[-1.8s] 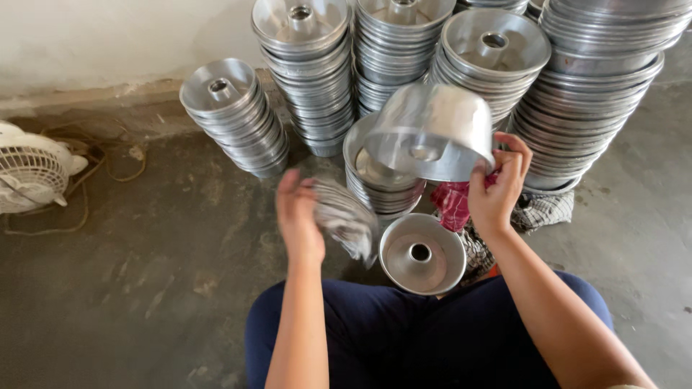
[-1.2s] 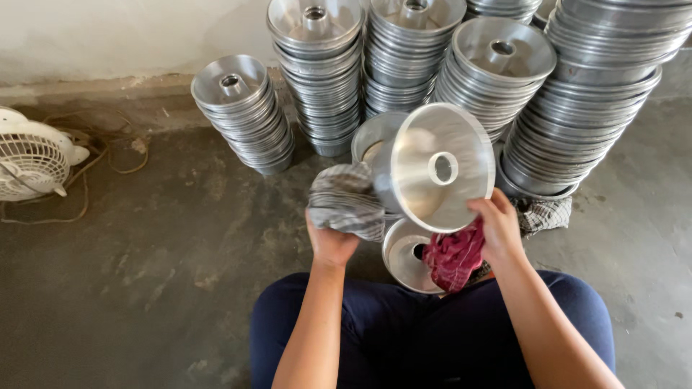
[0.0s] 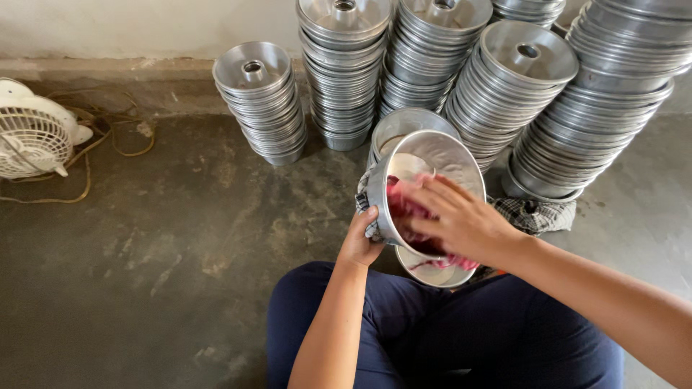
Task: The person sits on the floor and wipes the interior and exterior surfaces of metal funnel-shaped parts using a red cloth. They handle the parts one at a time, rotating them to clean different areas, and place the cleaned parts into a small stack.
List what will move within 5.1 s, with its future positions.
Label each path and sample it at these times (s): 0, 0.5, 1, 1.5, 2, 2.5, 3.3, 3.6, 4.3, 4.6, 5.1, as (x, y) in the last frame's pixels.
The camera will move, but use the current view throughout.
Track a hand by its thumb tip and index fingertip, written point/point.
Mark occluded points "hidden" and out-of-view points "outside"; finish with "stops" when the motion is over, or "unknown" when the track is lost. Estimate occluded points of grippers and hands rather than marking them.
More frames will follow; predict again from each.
aluminium tube cake pan: (426, 192) (421, 198) (432, 200) (402, 198) (416, 191) (412, 196) (396, 196) (399, 210) (413, 195) (409, 205) (406, 198)
red patterned cloth: (415, 218) (483, 103) (412, 213) (431, 228) (420, 190) (421, 202) (416, 202) (388, 241) (426, 201) (392, 238) (411, 246)
grey and white checkered cloth: (368, 207) (377, 214) (375, 215) (355, 197) (367, 204) (365, 201) (362, 203) (342, 189) (369, 214) (342, 198) (347, 202)
left hand: (373, 209)/(388, 191) (382, 205)/(396, 198) (380, 204)/(394, 198) (376, 220)/(362, 180) (387, 219)/(378, 193) (390, 218)/(381, 193) (381, 220)/(373, 199) (353, 205)/(355, 193) (399, 225)/(390, 192) (351, 208)/(353, 180) (362, 206)/(372, 189)
right hand: (440, 241)/(410, 224) (539, 81)/(535, 56) (433, 243)/(421, 236) (422, 195)/(409, 206) (394, 207)/(392, 199) (393, 215)/(390, 205) (403, 206)/(401, 214) (371, 270)/(388, 254) (405, 220)/(412, 223) (380, 257)/(385, 238) (390, 250)/(399, 240)

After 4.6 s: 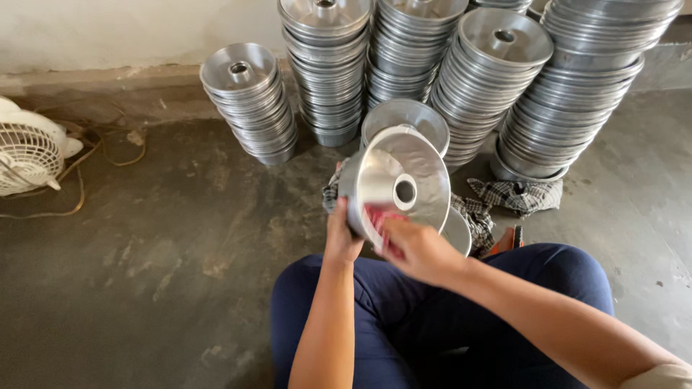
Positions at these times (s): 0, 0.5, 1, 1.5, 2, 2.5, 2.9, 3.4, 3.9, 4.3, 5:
aluminium tube cake pan: (396, 191) (393, 186) (393, 186) (381, 197) (404, 197) (548, 175) (573, 222) (557, 246) (576, 239) stops
aluminium tube cake pan: (405, 119) (405, 119) (405, 119) (405, 119) (405, 119) (405, 119) (405, 119) (405, 119) (405, 119) (405, 119) (391, 137)
red patterned cloth: (383, 227) (402, 234) (419, 214) (421, 188) (468, 209) (590, 231) (588, 275) (577, 295) (579, 213) (462, 163) (440, 167)
grey and white checkered cloth: (332, 192) (338, 196) (358, 199) (326, 193) (352, 218) (425, 222) (494, 217) (483, 219) (375, 203) (323, 197) (353, 173)
left hand: (341, 201)/(342, 175) (352, 199)/(361, 182) (386, 215)/(378, 190) (337, 195)/(343, 184) (340, 193)/(358, 195) (419, 197)/(418, 194) (501, 195)/(479, 192) (485, 194)/(471, 193) (364, 181)/(360, 170) (328, 172)/(320, 166) (368, 157)/(351, 159)
right hand: (372, 246)/(376, 227) (382, 239)/(390, 229) (398, 219)/(397, 215) (419, 213)/(409, 200) (446, 204)/(449, 197) (583, 207)/(591, 206) (596, 259)/(609, 268) (575, 276)/(594, 288) (577, 199)/(595, 189) (450, 138)/(464, 135) (429, 149)/(444, 152)

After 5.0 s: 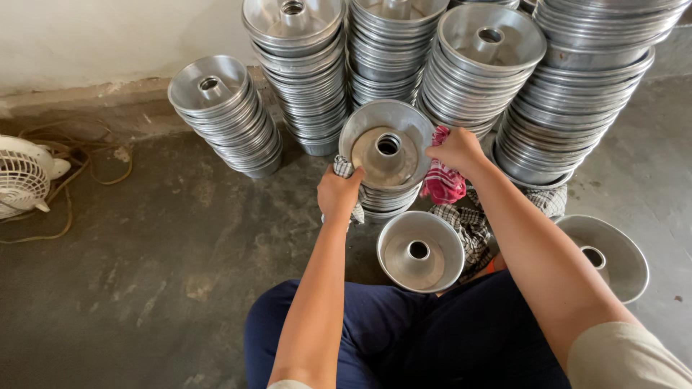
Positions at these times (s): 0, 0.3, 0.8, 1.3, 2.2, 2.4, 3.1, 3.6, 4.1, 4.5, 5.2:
aluminium tube cake pan: (387, 145) (387, 142) (391, 143) (389, 151) (418, 142) (422, 152) (424, 173) (425, 170) (389, 190) (399, 218) (388, 227)
red patterned cloth: (443, 173) (443, 173) (442, 175) (443, 174) (475, 176) (479, 187) (482, 194) (481, 203) (453, 244) (381, 203) (415, 238)
grey and white checkered cloth: (347, 186) (338, 182) (326, 170) (331, 161) (324, 209) (320, 234) (326, 227) (337, 217) (351, 226) (360, 240) (353, 247)
left hand: (363, 169)/(346, 170) (360, 165)/(335, 148) (349, 150)/(335, 143) (352, 136)/(332, 136) (301, 181)/(302, 176) (304, 213)/(309, 204) (298, 215)/(311, 204) (296, 217)/(327, 196) (347, 218)/(357, 198) (371, 231)/(377, 216) (367, 245)/(362, 217)
right hand: (431, 153)/(448, 155) (431, 150)/(449, 148) (432, 149)/(448, 143) (432, 149)/(450, 146) (469, 156)/(474, 134) (475, 173)/(484, 159) (472, 192)/(486, 186) (480, 193)/(493, 184) (435, 203)/(457, 185) (398, 249)/(382, 233) (381, 229)/(379, 204)

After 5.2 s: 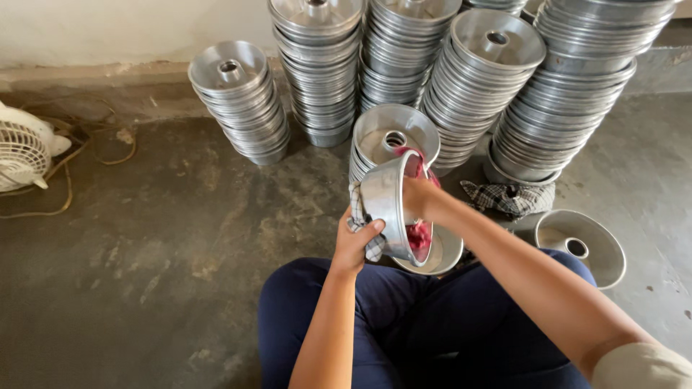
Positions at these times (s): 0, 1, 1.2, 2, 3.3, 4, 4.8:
aluminium tube cake pan: (396, 207) (383, 185) (390, 183) (383, 190) (388, 200) (394, 209) (403, 211)
red patterned cloth: (418, 221) (379, 209) (387, 170) (407, 172) (386, 228) (413, 174) (416, 237)
grey and white checkered cloth: (363, 224) (343, 216) (358, 221) (362, 215) (340, 219) (355, 228) (364, 226)
left hand: (377, 221)/(373, 198) (355, 208)/(361, 203) (372, 214)/(364, 192) (372, 217)/(368, 199) (339, 202)/(329, 176) (356, 203)/(363, 184) (377, 218)/(374, 188)
right hand: (388, 211)/(386, 190) (371, 234)/(394, 224) (364, 202)/(369, 176) (380, 183)/(397, 172) (362, 266)/(371, 245) (423, 219)/(416, 213) (420, 208)/(394, 209)

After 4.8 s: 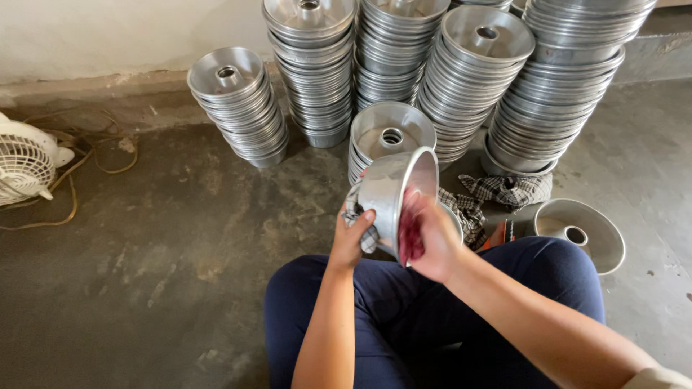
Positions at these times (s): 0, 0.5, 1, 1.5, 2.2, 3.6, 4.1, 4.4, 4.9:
aluminium tube cake pan: (397, 204) (372, 190) (401, 211) (393, 206) (368, 180) (599, 197) (559, 232) (575, 243) (575, 243)
red patterned cloth: (411, 229) (457, 186) (411, 189) (413, 173) (436, 206) (614, 257) (592, 274) (572, 206) (443, 155)
grey and white checkered cloth: (360, 220) (324, 221) (356, 224) (354, 221) (336, 222) (518, 200) (504, 205) (481, 201) (343, 185)
left hand: (372, 212)/(368, 183) (315, 201)/(335, 184) (365, 211)/(371, 191) (361, 211)/(362, 184) (319, 199)/(335, 182) (533, 176)/(525, 168) (521, 183)/(514, 180) (489, 166)/(484, 157) (345, 149)/(337, 144)
right hand: (414, 200)/(388, 202) (517, 150)/(451, 144) (397, 232)/(386, 222) (384, 218)/(373, 182) (481, 171)/(455, 173) (627, 233)/(631, 232) (593, 250)/(612, 263) (563, 187)/(575, 184) (434, 133)/(447, 139)

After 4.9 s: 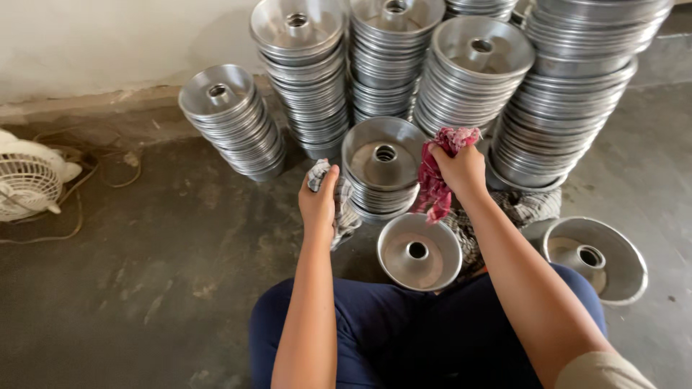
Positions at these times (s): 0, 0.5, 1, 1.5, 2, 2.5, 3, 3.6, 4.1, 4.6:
aluminium tube cake pan: (384, 152) (383, 156) (392, 139) (390, 145) (417, 188) (418, 194) (436, 169) (383, 206) (399, 227) (383, 210)
red patterned cloth: (441, 169) (435, 165) (442, 170) (439, 172) (480, 189) (486, 194) (477, 206) (476, 189) (427, 250) (411, 225)
grey and white checkered cloth: (335, 203) (333, 190) (342, 187) (342, 195) (364, 236) (365, 231) (334, 238) (342, 246) (363, 254) (356, 246)
left hand: (335, 167)/(329, 161) (353, 166)/(335, 167) (352, 161)/(341, 156) (351, 174)/(339, 167) (374, 220)/(365, 210) (377, 220)/(366, 209) (295, 216)/(321, 207) (340, 218)/(352, 204) (387, 251)/(372, 202) (369, 233)/(358, 203)
right hand: (431, 147)/(446, 151) (415, 163)/(441, 157) (434, 157)/(442, 152) (437, 159)/(446, 159) (460, 193)/(466, 181) (464, 201)/(474, 182) (471, 191)/(471, 193) (469, 174)/(472, 170) (391, 211)/(387, 208) (400, 201)/(390, 207)

